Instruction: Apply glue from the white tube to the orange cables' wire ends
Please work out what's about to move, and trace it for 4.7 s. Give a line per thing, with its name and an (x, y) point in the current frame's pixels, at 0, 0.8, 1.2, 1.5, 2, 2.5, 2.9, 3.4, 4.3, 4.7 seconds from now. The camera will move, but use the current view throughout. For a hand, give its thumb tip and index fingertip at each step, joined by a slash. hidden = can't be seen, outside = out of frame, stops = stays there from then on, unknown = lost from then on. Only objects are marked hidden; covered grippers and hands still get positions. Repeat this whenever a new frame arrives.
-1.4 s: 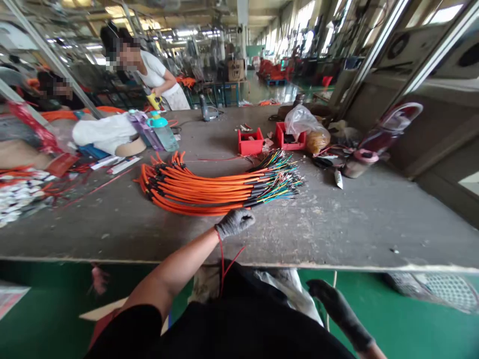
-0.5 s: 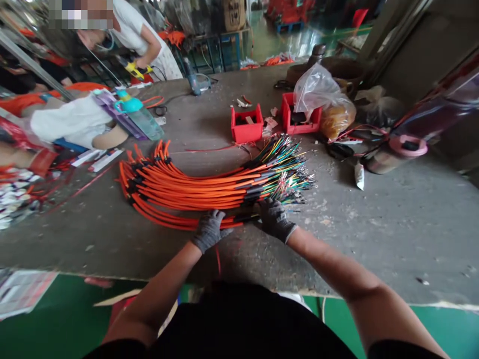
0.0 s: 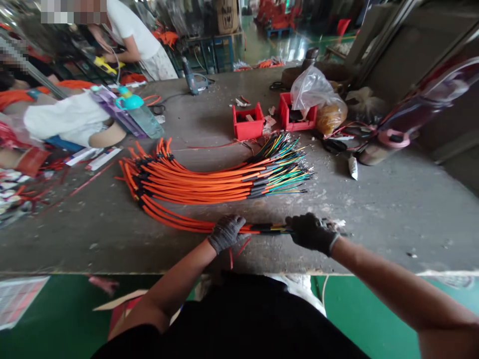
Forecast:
bundle of orange cables: (210, 187) (209, 189) (213, 192) (213, 192) (212, 192) (218, 196) (213, 196) (209, 197) (208, 194) (205, 191)
left hand: (248, 235)/(243, 225) (243, 192)/(234, 173) (232, 196)/(226, 185) (232, 198)/(225, 187) (235, 196)/(235, 179) (210, 201)/(211, 183) (198, 200)/(201, 187) (193, 202)/(192, 190) (201, 187)/(195, 169) (239, 172)/(235, 162)
right hand: (293, 229)/(287, 225) (256, 229)/(255, 198) (263, 229)/(263, 208) (263, 217)/(264, 201) (270, 224)/(268, 206) (252, 191)/(247, 175) (270, 193)/(261, 175) (257, 202)/(251, 177) (251, 189)/(248, 170) (260, 193)/(259, 171)

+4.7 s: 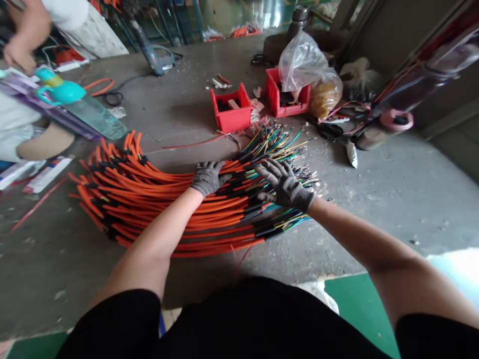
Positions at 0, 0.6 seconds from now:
left hand: (228, 174)/(222, 162) (247, 198)/(254, 187)
right hand: (256, 199)/(253, 173) (258, 217)/(251, 197)

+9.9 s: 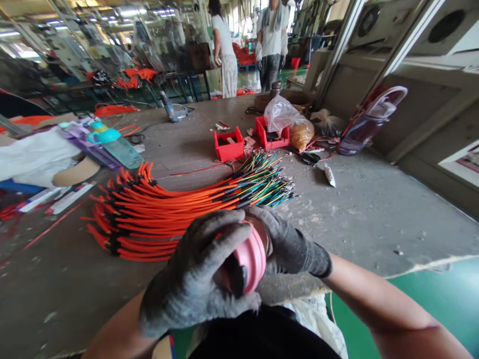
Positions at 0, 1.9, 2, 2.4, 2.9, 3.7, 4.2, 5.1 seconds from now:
white glue tube: (329, 175) (326, 171) (327, 171) (304, 191) (253, 248) (260, 238) (259, 242) (262, 233)
cup with pink lid: (243, 255) (345, 152) stops
left hand: (253, 290)/(248, 226) (231, 236)/(229, 225) (231, 237)/(228, 226) (237, 237)/(237, 226) (242, 235)/(249, 236) (259, 256)/(260, 242) (261, 267)/(257, 264) (262, 264)/(261, 265)
right hand: (250, 275)/(246, 210) (323, 176)/(328, 176) (323, 176)/(328, 177) (295, 196)/(295, 195) (257, 261)/(251, 262) (264, 258)/(266, 267) (264, 265)/(261, 276) (266, 257)/(263, 265)

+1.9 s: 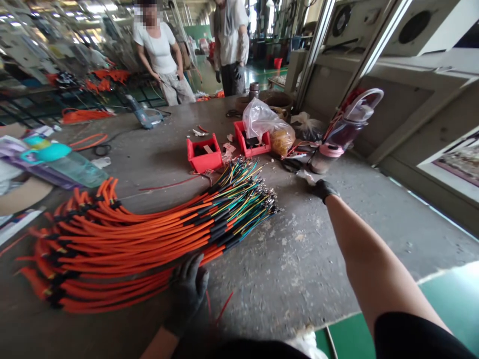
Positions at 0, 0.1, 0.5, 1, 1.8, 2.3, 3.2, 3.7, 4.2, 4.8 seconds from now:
white glue tube: (309, 178) (310, 179) (284, 210) (213, 311) (222, 298) (221, 302) (223, 292) (213, 299) (212, 301) (219, 280)
left hand: (204, 269)/(202, 255) (204, 269)/(202, 255) (208, 273)/(209, 259) (209, 278)/(221, 273) (224, 315)/(229, 289) (230, 322)/(228, 313) (227, 328)/(231, 319) (223, 338)/(237, 331) unknown
right hand: (306, 184)/(311, 184) (306, 185)/(311, 186) (274, 217)/(276, 212) (225, 315)/(222, 311) (234, 311)/(238, 319) (230, 328)/(230, 335) (233, 314)/(230, 324) (228, 325)/(218, 326) (226, 329)/(215, 333) (228, 316)/(215, 312)

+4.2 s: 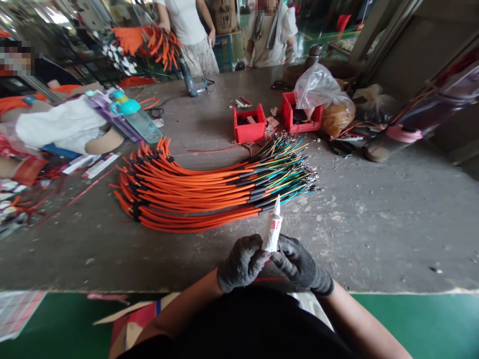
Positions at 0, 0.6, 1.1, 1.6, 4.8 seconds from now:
white glue tube: (274, 227) (274, 217) (268, 225) hidden (303, 224)
dark-handled scissors: (343, 148) (343, 148) (343, 148) (343, 148) (369, 237)
right hand: (273, 255)/(262, 257) (273, 249)/(260, 246) (273, 252)/(265, 256) unknown

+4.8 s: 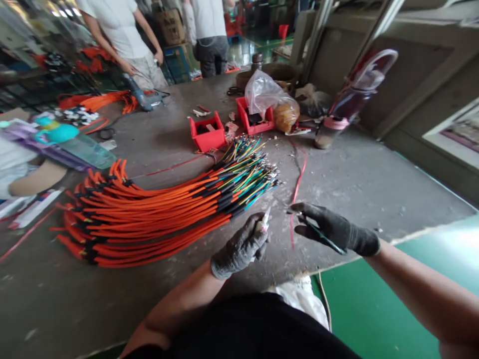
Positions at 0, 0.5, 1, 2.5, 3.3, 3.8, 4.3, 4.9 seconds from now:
white glue tube: (263, 223) (282, 242) (295, 244) (274, 231) (298, 228) (277, 244) (288, 209) (280, 242)
dark-handled scissors: (311, 224) (330, 261) (338, 265) (349, 214) stops
orange cable with colored wire ends: hidden hidden hidden hidden (214, 229) (210, 240) (206, 253) (215, 231)
left hand: (267, 228)/(272, 222) (284, 252)/(290, 236) (288, 260)/(309, 253) (267, 240)/(270, 226) (243, 204)/(239, 207) unknown
right hand: (296, 226)/(288, 211) (305, 261)/(289, 246) (313, 258)/(306, 251) (298, 224)/(274, 223) (315, 222)/(296, 227) (287, 221)/(272, 230) (310, 177)/(286, 185) (297, 203)/(273, 212)

